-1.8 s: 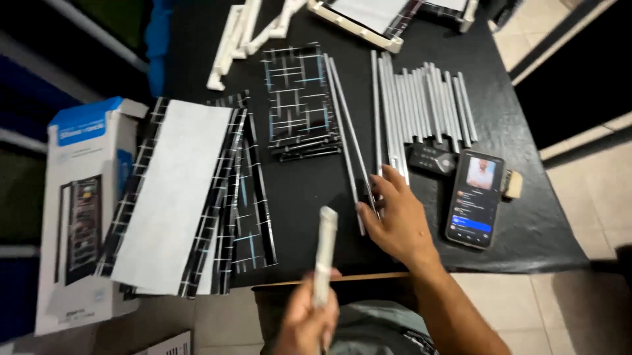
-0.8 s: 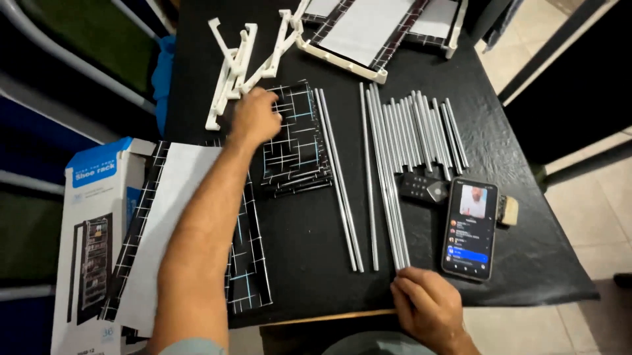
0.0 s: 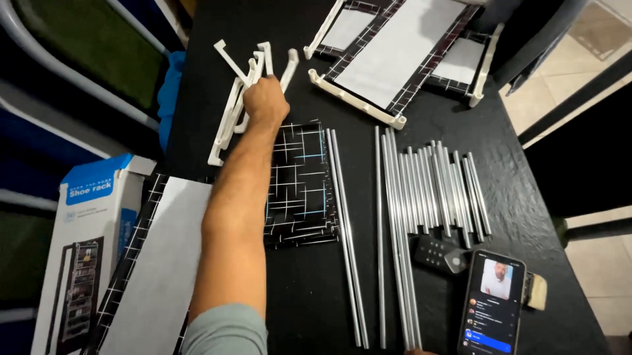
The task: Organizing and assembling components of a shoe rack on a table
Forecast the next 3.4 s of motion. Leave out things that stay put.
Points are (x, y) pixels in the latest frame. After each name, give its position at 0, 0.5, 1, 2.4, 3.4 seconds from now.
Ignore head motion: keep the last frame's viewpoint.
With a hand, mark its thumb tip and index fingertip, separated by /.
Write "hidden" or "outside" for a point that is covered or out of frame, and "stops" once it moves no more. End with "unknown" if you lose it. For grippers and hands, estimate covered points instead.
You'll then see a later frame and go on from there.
white plastic bracket: (278, 89) (260, 83) (259, 91) stops
small black patterned fabric piece: (298, 173) (298, 173) (298, 173) (271, 179) (294, 148)
white and black fabric shelf panel: (400, 49) (400, 49) (400, 49) (400, 49) (366, 77)
white plastic bracket: (355, 101) (355, 101) (362, 98) (359, 100) (342, 87)
left hand: (277, 95)/(270, 88) (281, 91)/(273, 82) (367, 91)/(358, 102) (269, 128)/(276, 113) (354, 96)/(356, 86)

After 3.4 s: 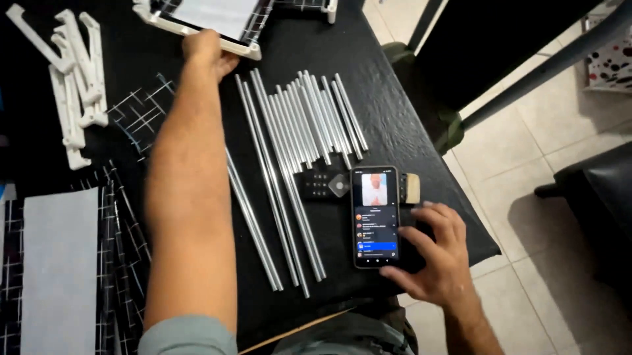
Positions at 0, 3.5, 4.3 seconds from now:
white and black fabric shelf panel: (217, 15) outside outside
white plastic bracket: (197, 35) hidden outside
right hand: (381, 270)/(402, 231) outside outside

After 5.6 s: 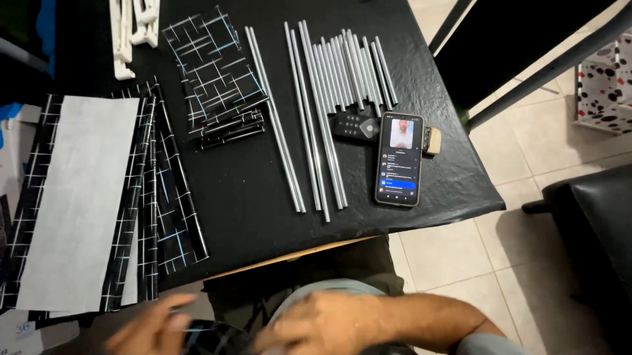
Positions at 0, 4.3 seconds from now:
left hand: (186, 311)/(197, 294) (200, 342)/outside
right hand: outside/(258, 349) outside

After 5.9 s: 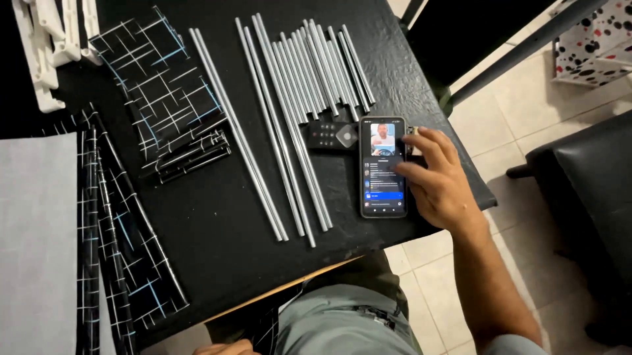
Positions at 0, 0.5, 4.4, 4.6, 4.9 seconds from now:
long metal rod: hidden hidden hidden (131, 331) (253, 215)
right hand: (410, 173)/(396, 167) (430, 179)/(414, 170) (87, 61)/(37, 57) (216, 37)/(178, 8) (451, 136)/(455, 128)

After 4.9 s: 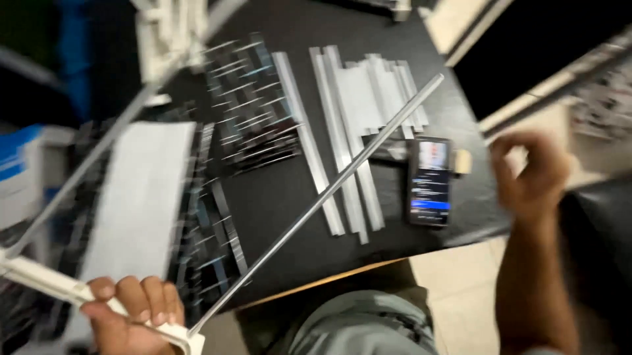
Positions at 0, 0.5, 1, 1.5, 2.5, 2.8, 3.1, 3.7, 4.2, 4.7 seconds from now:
white plastic bracket: (99, 301) (194, 243) (211, 232) (206, 240) (268, 201) (242, 190) (258, 186) (228, 199) (156, 219) (204, 213)
long metal rod: (321, 200) (407, 208) (413, 211) (396, 215) (511, 170) (499, 182) (491, 182) (461, 133) (479, 94) (319, 142)
long metal rod: (123, 120) (246, 94) (259, 98) (258, 106) (302, 82) (267, 83) (282, 71) (249, 75) (147, 95) (280, 67)
left hand: (88, 312)/(112, 297) (191, 255)/(210, 250) (209, 245)/(228, 240) (201, 252)/(221, 248) (305, 225)/(318, 220) (319, 223)/(330, 235) (326, 224)/(338, 240) (302, 216)/(325, 223) (240, 238)/(256, 256) (263, 252)/(275, 262)
right hand: (493, 151)/(497, 145) (449, 191)/(453, 163) (451, 209)/(458, 184) (456, 208)/(461, 192) (466, 198)/(432, 220) (478, 193)/(428, 216) (494, 190)/(439, 214) (433, 170)/(386, 199) (471, 94)/(449, 99) (356, 195)/(359, 167)

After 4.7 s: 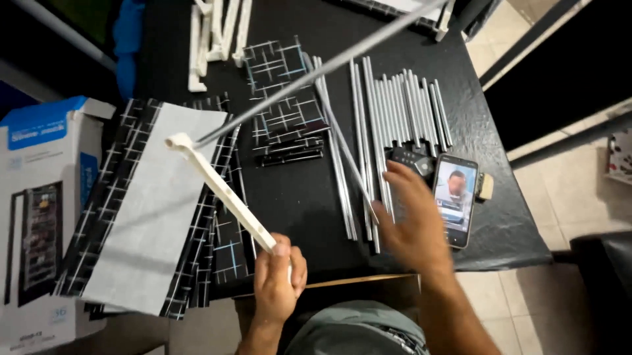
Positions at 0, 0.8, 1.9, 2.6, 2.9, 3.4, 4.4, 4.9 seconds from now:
white plastic bracket: (230, 200) (305, 228) (359, 289) (372, 288) (333, 286) (359, 257) (356, 268) (274, 293)
long metal rod: (321, 71) (479, 177) (537, 264) (528, 245) (518, 241) (518, 186) (510, 183) (438, 187)
left hand: (280, 246)/(291, 257) (337, 285)/(343, 297) (345, 260)/(342, 240) (362, 217)/(368, 213) (364, 205)/(371, 216) (345, 217)/(344, 207) (343, 241)/(338, 230) (243, 222)/(257, 222)
right hand: (378, 203)/(384, 175) (451, 250)/(462, 187) (462, 253)/(428, 273) (493, 240)/(455, 253) (472, 237)/(442, 251) (451, 178)/(429, 213) (444, 187)/(425, 223) (419, 186)/(428, 171)

